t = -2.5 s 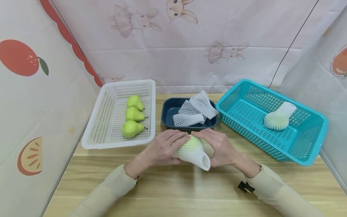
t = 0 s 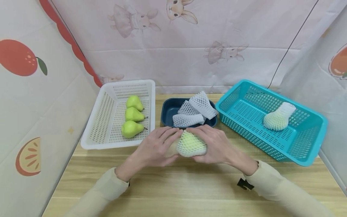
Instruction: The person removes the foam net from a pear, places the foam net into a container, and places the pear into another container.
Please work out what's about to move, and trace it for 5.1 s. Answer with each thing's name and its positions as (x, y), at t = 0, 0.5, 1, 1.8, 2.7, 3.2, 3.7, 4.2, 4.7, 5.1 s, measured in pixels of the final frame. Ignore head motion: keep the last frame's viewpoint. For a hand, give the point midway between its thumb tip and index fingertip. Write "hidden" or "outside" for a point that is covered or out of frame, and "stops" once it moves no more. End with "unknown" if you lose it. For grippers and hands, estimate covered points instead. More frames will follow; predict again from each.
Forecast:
green pear: (190, 145) (191, 146) (191, 146) (188, 146) (184, 146) (179, 144) (169, 143) (163, 142) stops
white foam net: (192, 145) (193, 147) (193, 148) (190, 150) (191, 148) (193, 145) (196, 135) (195, 124) (186, 113) (178, 109)
left hand: (179, 144) (176, 143) (178, 143) (180, 147) (177, 146) (171, 146) (161, 144) (155, 142) stops
right hand: (187, 144) (187, 146) (187, 147) (185, 147) (188, 145) (192, 141) (197, 132) (196, 124) (187, 113) (179, 109)

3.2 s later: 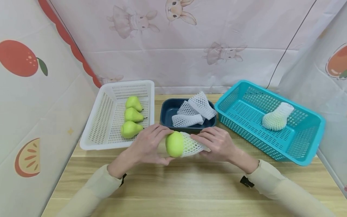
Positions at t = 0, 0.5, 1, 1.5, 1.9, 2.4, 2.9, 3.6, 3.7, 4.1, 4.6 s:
green pear: (178, 145) (168, 143) (162, 142) (163, 143) (163, 144) (163, 144) (162, 143) (157, 140) (155, 138) (149, 133) (136, 127)
white foam net: (192, 145) (195, 135) (195, 124) (186, 113) (177, 109) (171, 113) (174, 110) (177, 109) stops
left hand: (171, 146) (161, 144) (154, 143) (155, 144) (155, 145) (155, 144) (154, 144) (149, 140) (148, 139) (141, 134) (128, 128)
right hand: (191, 141) (196, 132) (195, 124) (186, 113) (178, 110) (171, 110) (173, 110) (183, 114) (185, 116) (192, 125) (202, 133)

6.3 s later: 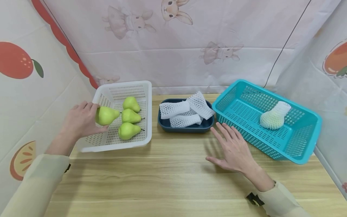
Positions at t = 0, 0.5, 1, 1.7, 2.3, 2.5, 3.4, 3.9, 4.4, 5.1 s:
green pear: (107, 116) (107, 121) (109, 125) (108, 127) (108, 133) stops
left hand: (100, 118) (101, 123) (104, 126) (104, 128) (106, 126) (111, 124) (140, 130) (150, 137) (157, 141) (159, 144)
right hand: (207, 142) (207, 143) (208, 142) (208, 142) (208, 142) (208, 142) (213, 142) (223, 143) (237, 133) (253, 113)

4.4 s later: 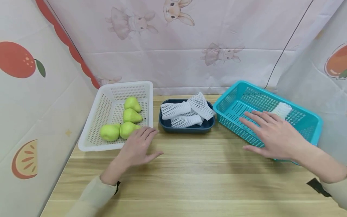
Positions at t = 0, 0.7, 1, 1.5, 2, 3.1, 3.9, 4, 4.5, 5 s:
green pear: (273, 121) (273, 121) (273, 121) (273, 121) (273, 121) (268, 120) (265, 120) (265, 120) (264, 121) (267, 119)
white foam net: (281, 110) (281, 110) (281, 110) (281, 110) (281, 110) (270, 117) (263, 117) (264, 117) (264, 119) (269, 117)
right hand: (238, 133) (254, 114) (255, 114) (268, 110) (283, 109) (272, 116) (260, 118) stops

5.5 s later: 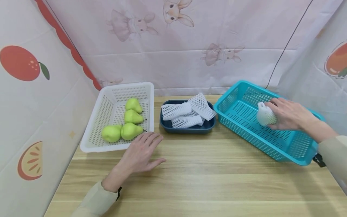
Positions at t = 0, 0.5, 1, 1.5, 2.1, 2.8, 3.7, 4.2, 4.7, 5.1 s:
green pear: (267, 116) (265, 115) (259, 118) (245, 127) (229, 133) (214, 138) (200, 143) (193, 145) stops
white foam net: (266, 114) (264, 113) (259, 116) (246, 126) (231, 133) (217, 139) (203, 144) (196, 146) stops
right hand: (263, 116) (262, 116) (256, 120) (242, 128) (227, 134) (211, 139) (197, 144) (191, 147) stops

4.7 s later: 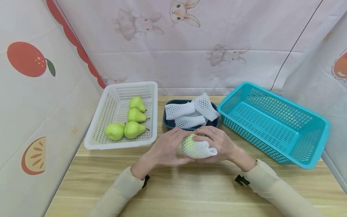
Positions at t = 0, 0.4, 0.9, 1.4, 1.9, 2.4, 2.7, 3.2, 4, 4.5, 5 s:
green pear: (194, 146) (194, 145) (193, 146) (188, 140) (187, 139) (187, 139) (187, 138) (188, 138) (190, 140) (194, 140) (193, 141)
white foam net: (198, 148) (198, 147) (197, 147) (193, 142) (191, 141) (191, 140) (190, 139) (190, 139) (192, 140) (195, 141) (195, 143)
left hand: (191, 147) (190, 146) (190, 146) (184, 142) (182, 139) (182, 139) (182, 137) (185, 138) (185, 139) (178, 140) (179, 139)
right hand: (192, 148) (192, 148) (191, 147) (194, 145) (193, 137) (189, 136) (187, 136) (185, 136) (186, 138) (191, 140) (189, 142)

